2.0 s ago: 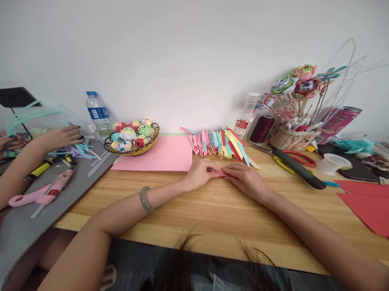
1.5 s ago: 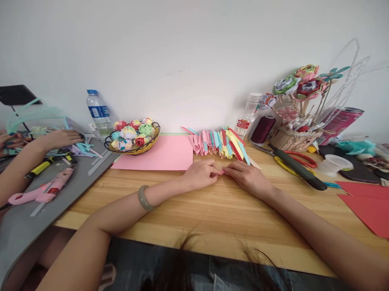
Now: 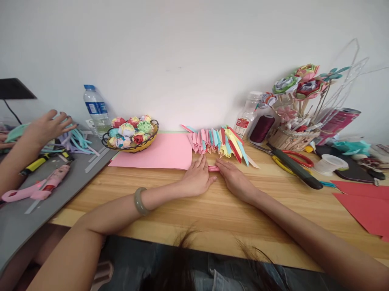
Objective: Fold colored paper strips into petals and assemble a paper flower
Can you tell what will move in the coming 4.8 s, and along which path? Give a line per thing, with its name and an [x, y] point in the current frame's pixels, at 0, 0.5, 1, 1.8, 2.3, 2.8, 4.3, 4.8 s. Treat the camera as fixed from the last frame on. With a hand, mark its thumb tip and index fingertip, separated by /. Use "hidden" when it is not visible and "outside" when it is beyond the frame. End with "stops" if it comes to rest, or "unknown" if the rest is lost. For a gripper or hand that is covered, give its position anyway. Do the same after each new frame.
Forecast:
red and pink folded paper bundle: [213, 169] [213, 169] [219, 173] [220, 173] [224, 174] [223, 173] [227, 171] [223, 160]
left hand: [217, 178]/[209, 161] [218, 171]/[219, 168] [219, 174]/[218, 176] [220, 174]/[220, 175] [217, 175]/[219, 176] [216, 174]/[220, 175] [226, 173]/[228, 170] [228, 162]/[224, 169]
right hand: [222, 172]/[212, 164] [222, 174]/[212, 164] [223, 175]/[216, 174] [228, 179]/[221, 175] [230, 179]/[225, 169] [230, 176]/[226, 174] [229, 176]/[224, 177] [222, 170]/[217, 176]

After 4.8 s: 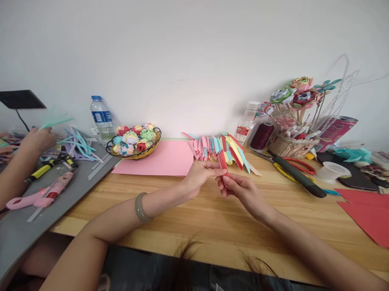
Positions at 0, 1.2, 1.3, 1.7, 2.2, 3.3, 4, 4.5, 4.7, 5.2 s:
red and pink folded paper bundle: [224, 168] [221, 177] [222, 179] [224, 181] [226, 180] [230, 185] stops
long dark green tool: [298, 175] [298, 175] [298, 175] [298, 175] [298, 175] [292, 172] [286, 158] [296, 159] stops
left hand: [229, 170]/[225, 177] [215, 171]/[224, 168] [215, 167]/[223, 164] [222, 183]/[221, 183] [224, 182]/[223, 185] [224, 185]/[220, 190] stops
right hand: [223, 178]/[218, 184] [226, 182]/[229, 190] [229, 181]/[229, 187] [229, 184]/[227, 186] [230, 184]/[229, 186] [303, 182]/[302, 176] [299, 179]/[298, 180] unknown

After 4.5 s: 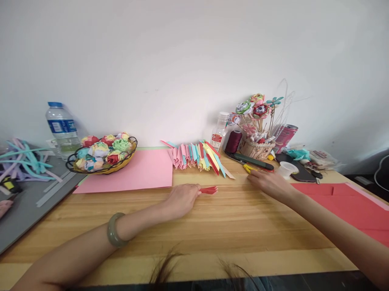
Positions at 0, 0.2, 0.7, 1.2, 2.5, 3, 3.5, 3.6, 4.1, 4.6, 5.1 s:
red and pink folded paper bundle: [207, 190] [206, 190] [207, 189] [206, 188] [206, 188] [206, 189] [206, 188] [206, 189] [200, 177] [199, 172] [203, 175]
white spool of thin wire: [287, 170] [287, 170] [287, 170] [289, 171] [276, 177] [241, 163] [236, 160] [227, 165] stops
left hand: [201, 191]/[199, 195] [199, 190]/[197, 195] [199, 191]/[197, 195] [200, 190]/[197, 196] [200, 190]/[199, 195] [200, 190]/[198, 196] [200, 190]/[199, 195] [200, 190]/[199, 196] [197, 181]/[197, 189] [198, 176]/[198, 182] [197, 175]/[198, 188]

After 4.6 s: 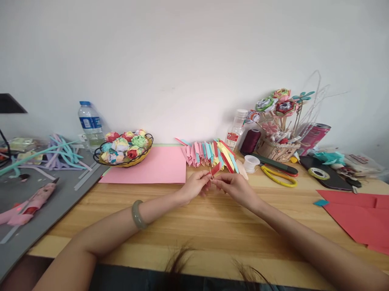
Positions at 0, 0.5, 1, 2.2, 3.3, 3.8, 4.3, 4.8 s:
red and pink folded paper bundle: [213, 171] [217, 175] [217, 171] [214, 178] [212, 180] [220, 199] [216, 201] [214, 201]
left hand: [212, 175]/[212, 181] [212, 174]/[212, 187] [213, 173]/[210, 178] [214, 175]/[212, 178] [213, 173]/[210, 176] [216, 192]/[214, 192] [218, 197]/[220, 196] [220, 198]/[216, 192]
right hand: [213, 180]/[216, 190] [213, 179]/[213, 188] [217, 185]/[217, 190] [216, 184]/[212, 186] [219, 186]/[218, 192] [223, 193]/[220, 196] stops

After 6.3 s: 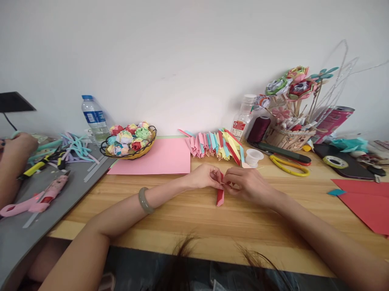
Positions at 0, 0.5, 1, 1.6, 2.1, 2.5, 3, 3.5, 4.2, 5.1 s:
red and pink folded paper bundle: [220, 192] [220, 191] [220, 189] [218, 187] [219, 187] [225, 187] [224, 184] [221, 175] [220, 179] [222, 174]
left hand: [228, 191]/[220, 184] [225, 189]/[221, 183] [218, 183]/[220, 180] [219, 179]/[220, 181] [219, 178]/[221, 178] [220, 181]/[223, 181] [223, 180]/[224, 182] [219, 177]/[222, 172] [217, 180]/[219, 178] [219, 175]/[220, 178]
right hand: [226, 183]/[227, 187] [228, 188]/[229, 191] [223, 179]/[219, 181] [222, 179]/[221, 183] [224, 180]/[222, 182] [227, 179]/[223, 181] [225, 192]/[229, 185] [224, 179]/[222, 176] [228, 181]/[222, 180] [228, 174]/[222, 174]

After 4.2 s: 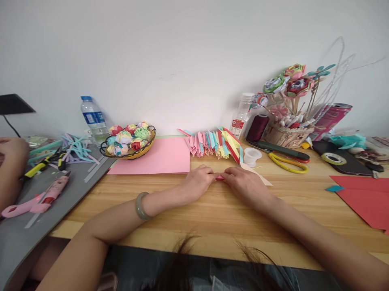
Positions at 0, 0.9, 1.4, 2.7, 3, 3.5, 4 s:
red and pink folded paper bundle: [219, 178] [221, 173] [220, 173] [218, 179] [218, 186] [216, 175] [217, 174]
left hand: [217, 179]/[218, 177] [218, 174]/[220, 177] [227, 173]/[223, 175] [219, 179]/[228, 183] [219, 184]/[229, 190] [228, 166]/[223, 178] [228, 164]/[225, 174]
right hand: [228, 179]/[222, 178] [227, 172]/[222, 173] [228, 169]/[224, 167] [230, 174]/[219, 165] [229, 178]/[223, 181] [223, 181]/[226, 146] [215, 192]/[219, 150]

